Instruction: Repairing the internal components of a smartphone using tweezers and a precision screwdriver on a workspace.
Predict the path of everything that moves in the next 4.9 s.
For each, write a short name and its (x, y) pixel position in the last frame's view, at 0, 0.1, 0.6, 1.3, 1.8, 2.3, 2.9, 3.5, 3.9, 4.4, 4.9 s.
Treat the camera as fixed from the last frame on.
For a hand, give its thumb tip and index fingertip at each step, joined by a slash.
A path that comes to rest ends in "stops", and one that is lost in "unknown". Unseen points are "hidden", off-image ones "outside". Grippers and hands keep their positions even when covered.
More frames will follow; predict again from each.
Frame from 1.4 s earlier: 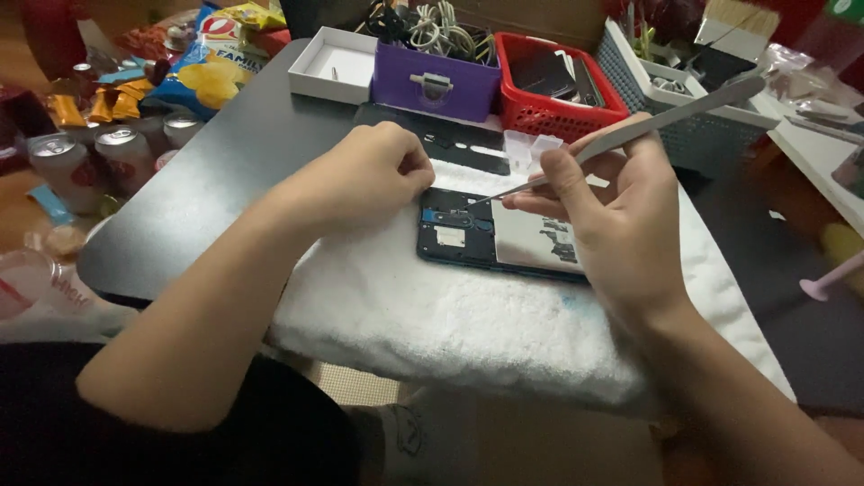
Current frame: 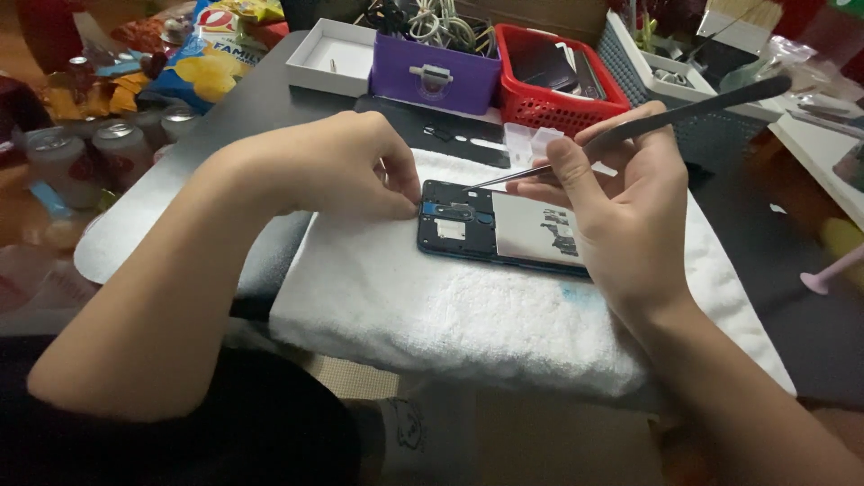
long metal tweezers: (632, 130) (633, 130) (655, 123) (637, 119) (641, 109) (648, 104) (660, 114) (657, 119) (663, 119) (604, 164) (600, 169)
tiny screw: hidden hidden (454, 165) (486, 113) (499, 53) (505, 46) (501, 60) (504, 67) hidden hidden hidden
left hand: (407, 207)/(409, 216) (407, 205)/(407, 219) (449, 163)/(452, 167) (481, 126)/(490, 106) (478, 65)/(486, 36) (484, 61)/(492, 33) (496, 68)/(495, 22) (503, 73)/(481, 26) (491, 85)/(478, 45) (450, 259)/(461, 186) (451, 257)/(463, 201)
right hand: (551, 142)/(574, 143) (550, 142)/(578, 142) (585, 114)/(606, 110) (623, 106)/(628, 105) (629, 112)/(636, 101) (637, 108)/(640, 92) (628, 109)/(631, 103) (622, 111)/(629, 108) (629, 112)/(638, 114) (560, 177)/(566, 178) (556, 181)/(557, 179)

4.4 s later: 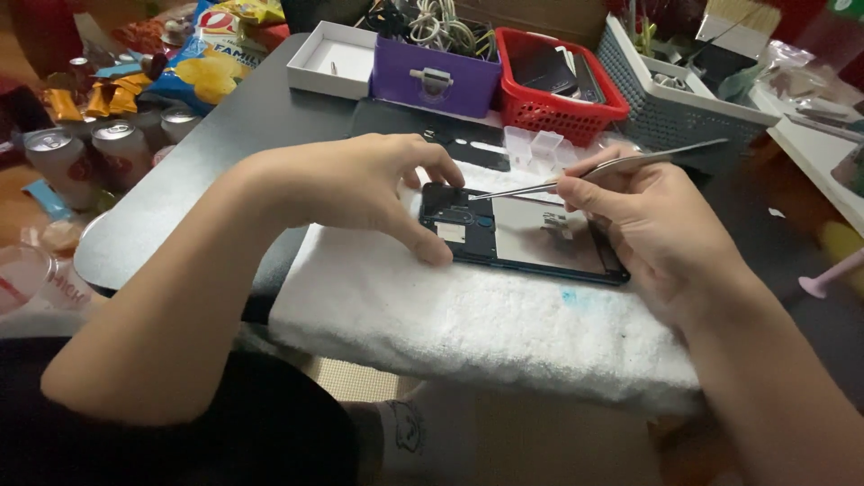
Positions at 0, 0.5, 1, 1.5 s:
left hand: (448, 263)/(459, 189) (449, 260)/(461, 204) (448, 261)/(465, 205) (450, 264)/(464, 212)
right hand: (558, 180)/(564, 181) (554, 184)/(555, 182) (564, 183)/(562, 175) (774, 163)/(761, 160)

